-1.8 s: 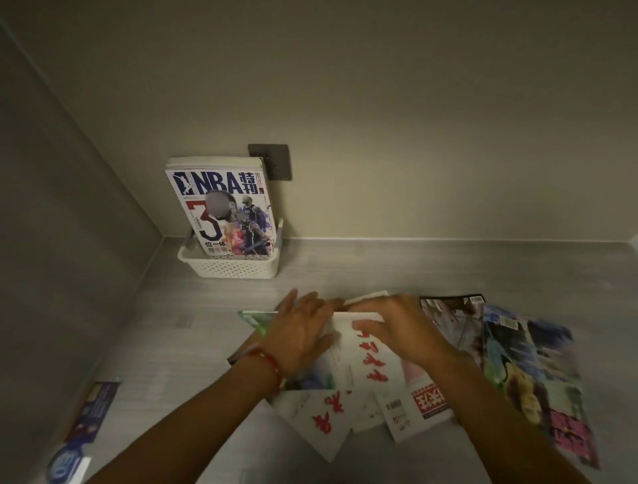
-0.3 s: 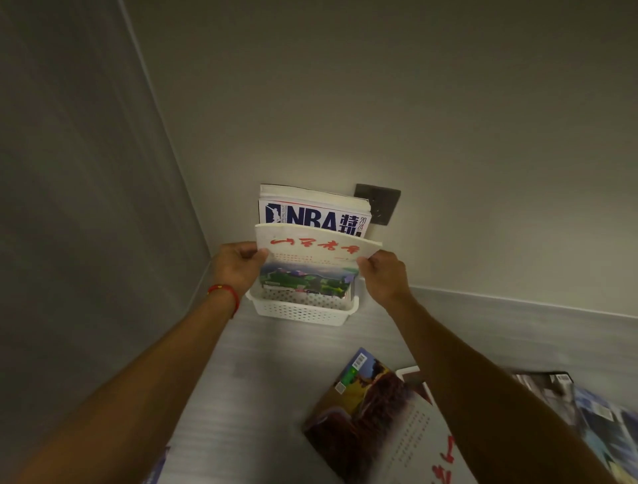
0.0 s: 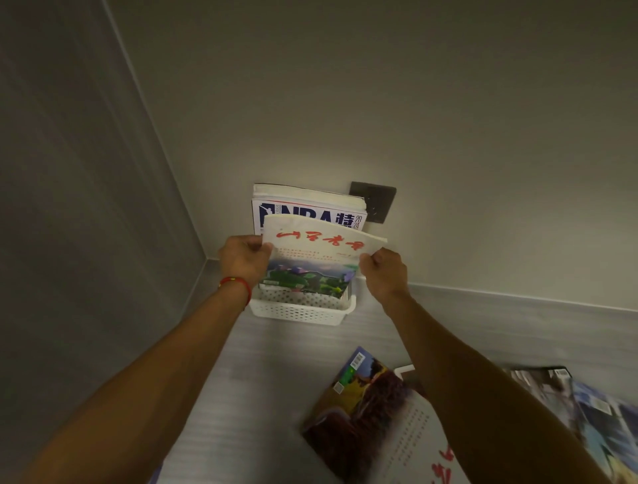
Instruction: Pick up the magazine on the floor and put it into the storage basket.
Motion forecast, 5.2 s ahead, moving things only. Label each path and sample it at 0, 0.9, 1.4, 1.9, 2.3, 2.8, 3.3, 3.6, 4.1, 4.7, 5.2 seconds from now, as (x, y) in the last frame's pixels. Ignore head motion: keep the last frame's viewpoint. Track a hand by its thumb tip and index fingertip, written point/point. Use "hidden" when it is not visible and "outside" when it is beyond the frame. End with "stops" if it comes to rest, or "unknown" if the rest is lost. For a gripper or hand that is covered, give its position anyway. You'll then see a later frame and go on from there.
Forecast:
white magazine with green landscape cover: (313, 257) (302, 248) (302, 248) (302, 248) (302, 248) (302, 248) (302, 248) (302, 248) hidden hidden hidden
white magazine with maroon landscape cover: (384, 429) (414, 464) (409, 452) (430, 480) (415, 428) (323, 245) (299, 253) (303, 260) (308, 213) stops
colorful magazine with pink title: (607, 429) (607, 429) (607, 429) (607, 429) (607, 429) (607, 429) (607, 429) (607, 429) (607, 429) (628, 472) (613, 465)
left hand: (271, 246)/(269, 242) (393, 386)/(398, 363) (437, 480)/(444, 436) (417, 428)/(410, 379) (357, 375)/(360, 368) (262, 235)/(262, 223) (252, 248)/(253, 243) (261, 248)/(259, 252) (281, 298)/(285, 274) outside/(499, 452) outside/(515, 476)
right hand: (365, 256)/(366, 253) (530, 437)/(520, 426) (480, 466)/(475, 444) (465, 440)/(448, 419) (470, 391)/(473, 367) (390, 239)/(390, 243) (357, 240)/(355, 254) (359, 257)/(354, 252) (455, 411)/(445, 402) outside outside

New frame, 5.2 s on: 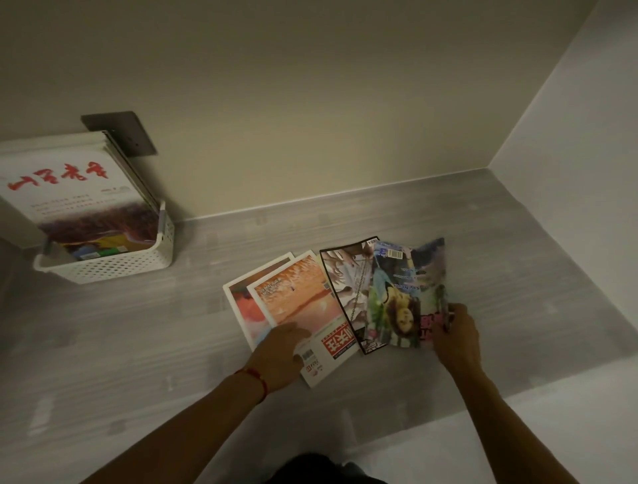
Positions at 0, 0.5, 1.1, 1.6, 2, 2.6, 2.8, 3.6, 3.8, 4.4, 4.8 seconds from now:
colorful magazine with pink title: (407, 296) (313, 310) (111, 285) (53, 198) (89, 224) (81, 211) stops
black-bordered magazine with girl cover: (351, 289) (351, 289) (351, 289) (351, 289) (351, 289) (351, 289) (351, 289) (370, 287) (361, 261) (193, 244) (67, 226)
left hand: (300, 356)/(308, 329) (274, 283)/(280, 242) (37, 269)/(54, 255) outside (32, 228)/(37, 236) (69, 273)/(69, 248) (163, 317)/(171, 287) (299, 337)/(306, 310) (309, 274)/(298, 232) (160, 248)/(159, 248) (25, 238)/(25, 229)
right hand: (433, 320)/(444, 311) (303, 262)/(306, 259) (141, 273)/(140, 264) (81, 177)/(96, 185) (116, 201)/(124, 209) (214, 255)/(211, 241) (317, 284)/(326, 274) (401, 297)/(403, 288) (400, 259)/(396, 252) (235, 288)/(231, 240) (131, 253)/(129, 238)

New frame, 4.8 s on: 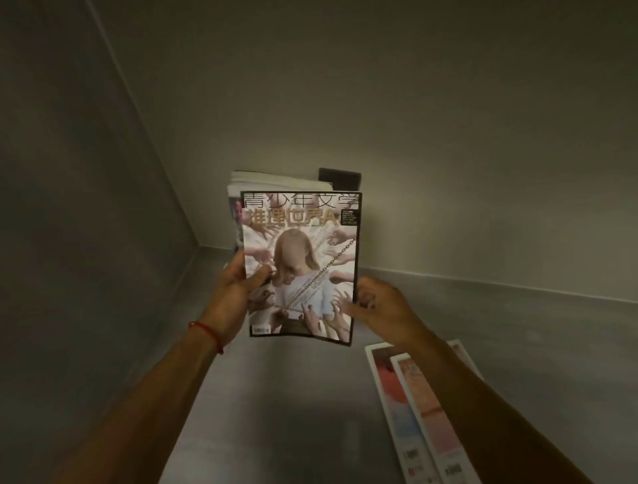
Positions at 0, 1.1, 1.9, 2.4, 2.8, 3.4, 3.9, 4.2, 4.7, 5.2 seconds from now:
black-bordered magazine with girl cover: (301, 266) (268, 239) (278, 249) (278, 249) (278, 249) (278, 249) (278, 249) (278, 249) hidden hidden
white magazine with orange field cover: (434, 414) (434, 414) (449, 416) (451, 418) (461, 417) (349, 340) (273, 225) (271, 244) stops
left hand: (268, 267)/(269, 258) (251, 261)/(251, 244) (365, 409)/(386, 375) (409, 420)/(409, 392) (483, 408)/(496, 380) (323, 314)/(327, 299) (228, 218)/(233, 212) (229, 233)/(238, 230) (236, 239)/(246, 227) (238, 272)/(239, 245)
right hand: (340, 306)/(340, 291) (298, 266)/(292, 243) (469, 437)/(501, 420) (500, 429)/(507, 430) (495, 402)/(489, 395) (408, 329)/(408, 327) (318, 224)/(322, 223) (313, 238)/(312, 238) (309, 249)/(305, 246) (334, 281)/(329, 270)

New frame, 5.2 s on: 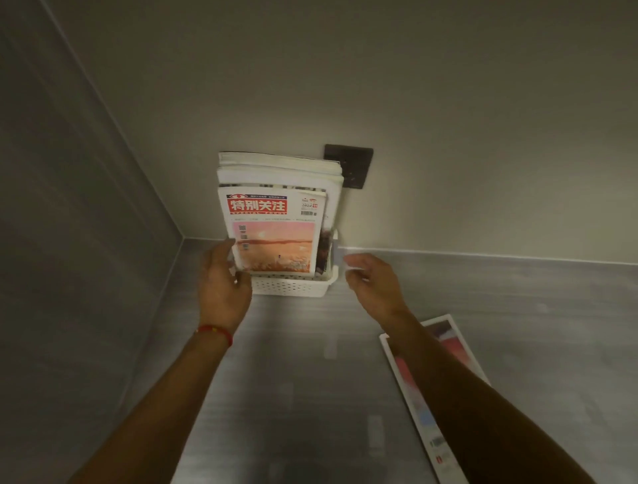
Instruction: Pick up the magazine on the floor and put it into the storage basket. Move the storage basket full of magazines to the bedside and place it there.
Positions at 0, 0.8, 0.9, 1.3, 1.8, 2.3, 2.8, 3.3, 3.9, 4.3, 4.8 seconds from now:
white magazine with red-blue cover: (434, 399) (442, 390) (440, 393) (462, 369) (400, 324) (306, 258) (276, 234) (277, 236) (281, 239) (281, 246) (279, 298)
white perforated storage basket: (286, 284) (286, 284) (286, 284) (286, 284) (286, 284) (286, 284) (286, 284) (286, 284) (283, 285) (288, 293) (298, 351)
left hand: (241, 274)/(238, 243) (430, 439)/(434, 397) (438, 440)/(435, 397) (477, 370)/(483, 323) (380, 315)/(385, 299) (251, 253)/(262, 234) (229, 231)/(237, 225) (236, 237)/(223, 227) (255, 252)/(251, 223) (260, 262)/(254, 232) (262, 326)/(236, 291)
right hand: (349, 274)/(343, 263) (486, 438)/(507, 420) (494, 425)/(501, 417) (519, 364)/(509, 348) (496, 326)/(486, 303) (356, 262)/(356, 251) (319, 227)/(319, 230) (317, 233)/(324, 230) (301, 244)/(320, 225) (300, 255)/(318, 232) (299, 308)/(309, 271)

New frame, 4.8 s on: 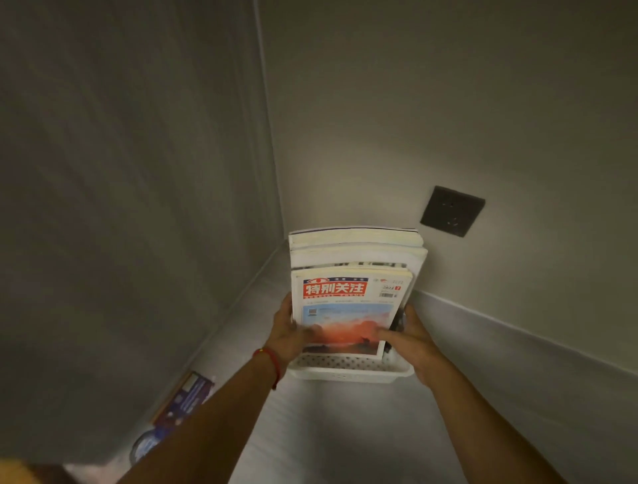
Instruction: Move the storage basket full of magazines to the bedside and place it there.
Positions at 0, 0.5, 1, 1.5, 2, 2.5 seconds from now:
white magazine with red-blue cover: (347, 314) (282, 379) (183, 402) (173, 394) (167, 388) (166, 389)
white perforated storage basket: (351, 369) (306, 430) (229, 441) (213, 433) (204, 426) (202, 428)
left hand: (326, 331)/(314, 292) (260, 408)/(228, 375) (162, 464)/(110, 442) outside/(113, 475) outside/(94, 470) outside/(102, 465)
right hand: (364, 329)/(383, 298) (305, 386)/(313, 336) (231, 389)/(215, 347) (239, 353)/(240, 337) (233, 347)/(232, 332) (230, 344)/(225, 331)

